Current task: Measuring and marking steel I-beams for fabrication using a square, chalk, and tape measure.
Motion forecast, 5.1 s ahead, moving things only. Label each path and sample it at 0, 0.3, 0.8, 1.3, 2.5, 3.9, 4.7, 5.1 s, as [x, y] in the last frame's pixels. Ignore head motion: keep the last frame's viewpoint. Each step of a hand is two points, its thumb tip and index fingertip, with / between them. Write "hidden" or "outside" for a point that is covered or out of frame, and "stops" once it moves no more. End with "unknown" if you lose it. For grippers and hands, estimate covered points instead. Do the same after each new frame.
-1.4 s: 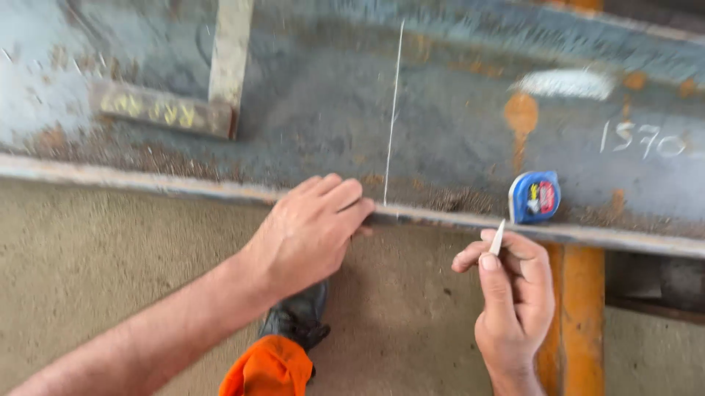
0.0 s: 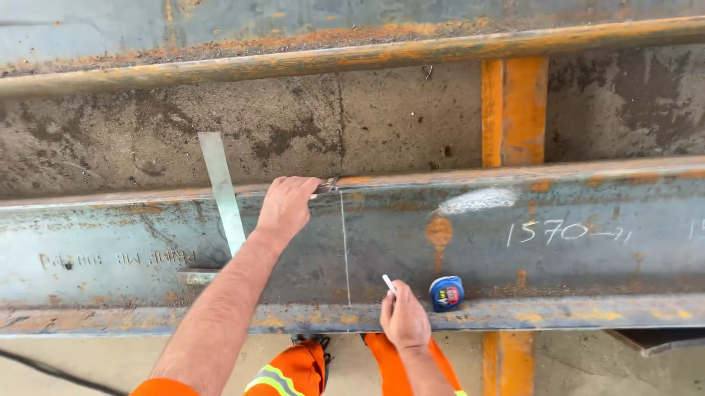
white chalk stick: [389, 284] [393, 285] [388, 286] [362, 126] [372, 132] [317, 177] [296, 188] [318, 172]
small dark try square with yellow lettering: [327, 187] [330, 186] [306, 184] [294, 183] [300, 179] [292, 184] stops
left hand: [306, 197]/[318, 186] [302, 199]/[313, 188] [293, 200]/[298, 185] [273, 202]/[286, 186] [275, 207]/[291, 185] [277, 204]/[288, 188] stops
right hand: [391, 296]/[397, 284] [393, 298]/[400, 285] [392, 295]/[395, 283] [354, 134]/[359, 130] [367, 134]/[373, 130] [320, 176]/[322, 180] [293, 187]/[291, 189] [318, 173]/[321, 176]

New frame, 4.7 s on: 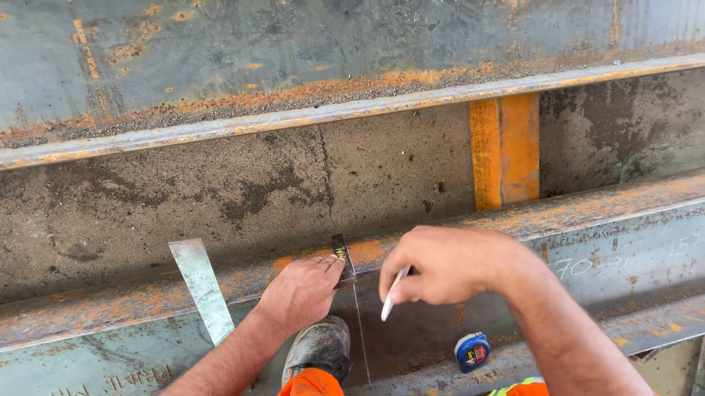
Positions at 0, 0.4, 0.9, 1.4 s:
white chalk stick: [392, 295] [351, 229] [366, 287] [501, 313]
small dark try square with yellow lettering: [342, 257] [341, 257] [341, 257] [281, 259]
left hand: [330, 284]/[337, 261] [330, 284]/[337, 264] [333, 280]/[337, 263] [272, 293]/[262, 262]
right hand: [392, 296]/[381, 292] [353, 231]/[354, 233] [373, 282]/[373, 287] [495, 328]/[498, 313]

